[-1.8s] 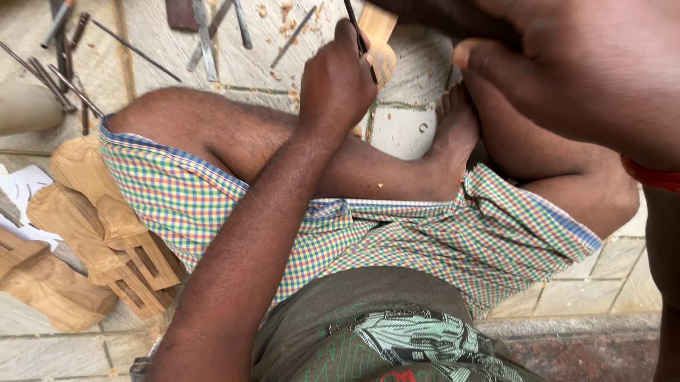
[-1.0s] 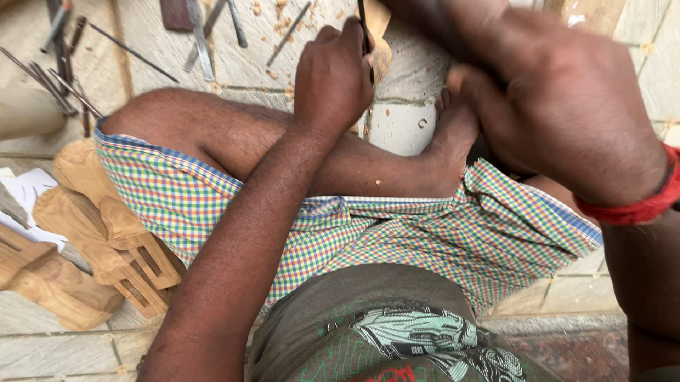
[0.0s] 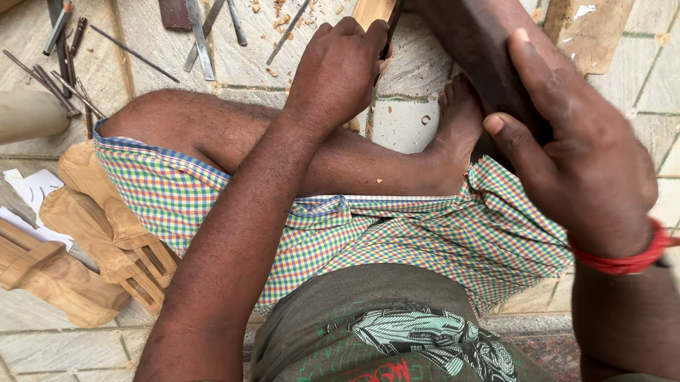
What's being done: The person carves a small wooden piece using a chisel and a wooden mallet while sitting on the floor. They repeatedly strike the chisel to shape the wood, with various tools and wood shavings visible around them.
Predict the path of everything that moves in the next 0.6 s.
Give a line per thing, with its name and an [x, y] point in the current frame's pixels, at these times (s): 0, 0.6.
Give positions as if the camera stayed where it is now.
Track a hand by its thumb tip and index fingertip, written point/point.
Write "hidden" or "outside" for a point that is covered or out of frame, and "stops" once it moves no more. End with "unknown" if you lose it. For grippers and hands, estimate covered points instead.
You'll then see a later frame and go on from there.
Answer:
dark wooden mallet: [489, 66] [646, 98]
thin dark metal chisel: [390, 30] [371, 13]
left hand: [374, 63]/[377, 33] [376, 27]/[377, 5]
right hand: [487, 127]/[506, 49] [582, 162]/[607, 131]

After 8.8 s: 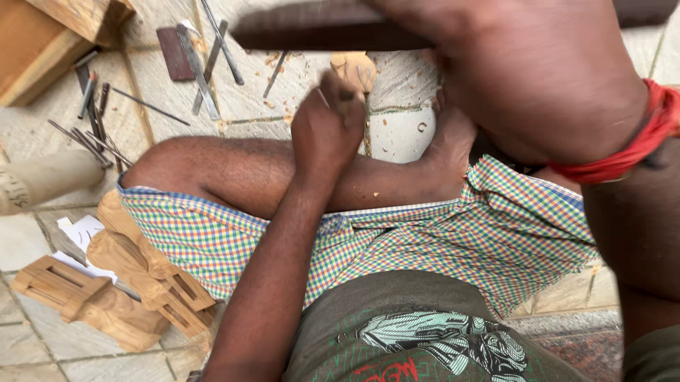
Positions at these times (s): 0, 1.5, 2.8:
dark wooden mallet: hidden [675, 146] [491, 141]
thin dark metal chisel: [342, 98] [393, 95] [324, 86]
left hand: [358, 100]/[343, 96] [403, 117]/[369, 109] [350, 101]/[335, 88]

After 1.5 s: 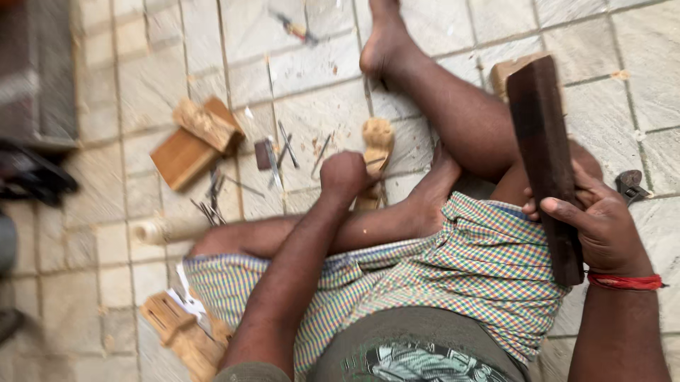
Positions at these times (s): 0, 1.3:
dark wooden mallet: [546, 164] [373, 149]
thin dark metal chisel: [370, 162] [316, 154]
left hand: [378, 176]/[355, 173] [333, 162]/[323, 155]
right hand: [545, 202]/[543, 163] [389, 189]/[375, 129]

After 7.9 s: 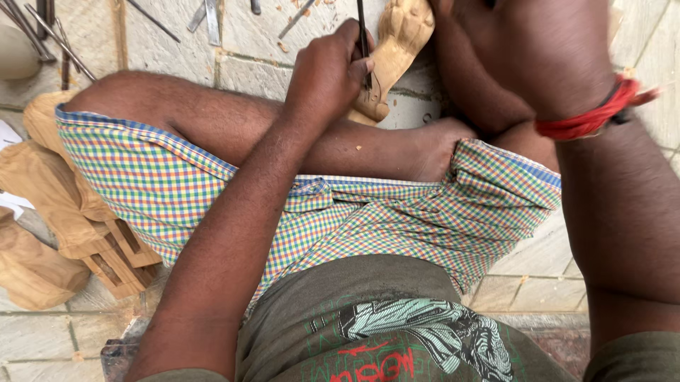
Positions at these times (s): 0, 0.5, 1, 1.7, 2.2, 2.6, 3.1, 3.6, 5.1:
dark wooden mallet: hidden [492, 9] [484, 24] [481, 55] [467, 63] [491, 67] [444, 64] [367, 25] [435, 10]
thin dark metal chisel: [363, 40] [372, 44] [381, 48] [390, 48] [394, 52] [325, 38] [324, 39] [324, 34] [345, 42]
left hand: [373, 65]/[363, 53] [378, 67]/[371, 55] [382, 72]/[375, 58] [380, 78]/[379, 60] [378, 80]/[380, 63] [340, 53]/[324, 38] [338, 51]/[322, 36] [339, 54]/[323, 38] [355, 58]/[343, 43]

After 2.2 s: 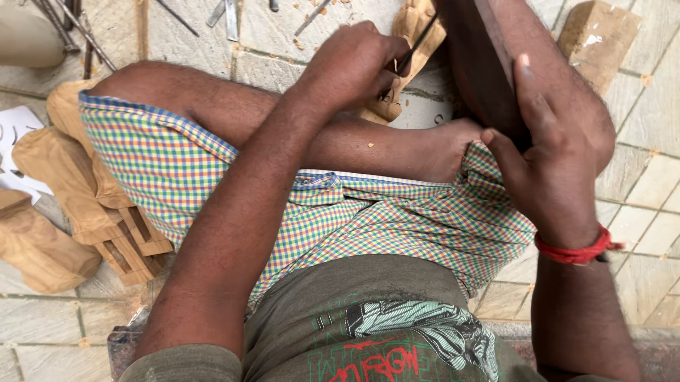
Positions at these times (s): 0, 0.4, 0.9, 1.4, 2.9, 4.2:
dark wooden mallet: [484, 66] [509, 71] [464, 65] [394, 20] [461, 10] [458, 28]
thin dark metal chisel: [410, 53] [343, 36] [341, 37] [341, 32] [361, 41] [377, 48]
left hand: [392, 80]/[396, 63] [357, 51]/[342, 36] [354, 50]/[340, 33] [356, 52]/[342, 35] [371, 57]/[360, 42] [378, 64]/[371, 48]
right hand: [486, 135]/[531, 54] [477, 124]/[532, 56] [447, 125]/[493, 51] [434, 62]/[416, 7] [464, 34]/[464, 11] [497, 56]/[492, 19]

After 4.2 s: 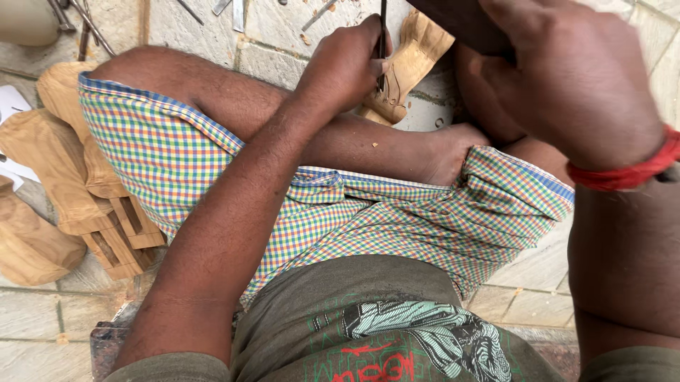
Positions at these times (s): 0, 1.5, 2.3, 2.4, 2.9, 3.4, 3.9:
dark wooden mallet: [470, 23] [503, 61] [495, 74] [472, 74] [605, 115] [632, 141] [616, 174]
thin dark metal chisel: [382, 45] [399, 48] [416, 54] [424, 56] outside outside [456, 11]
left hand: [382, 61]/[375, 45] [382, 73]/[384, 55] [382, 81]/[390, 58] [380, 81]/[389, 60] [325, 51]/[334, 36] [274, 28]/[272, 27] [338, 30]/[332, 24]
right hand: [509, 53]/[505, 15] [491, 113]/[533, 20] [473, 147]/[519, 86] [473, 152]/[517, 90] [559, 170]/[610, 116] [584, 164]/[595, 162] [593, 177]/[599, 175]

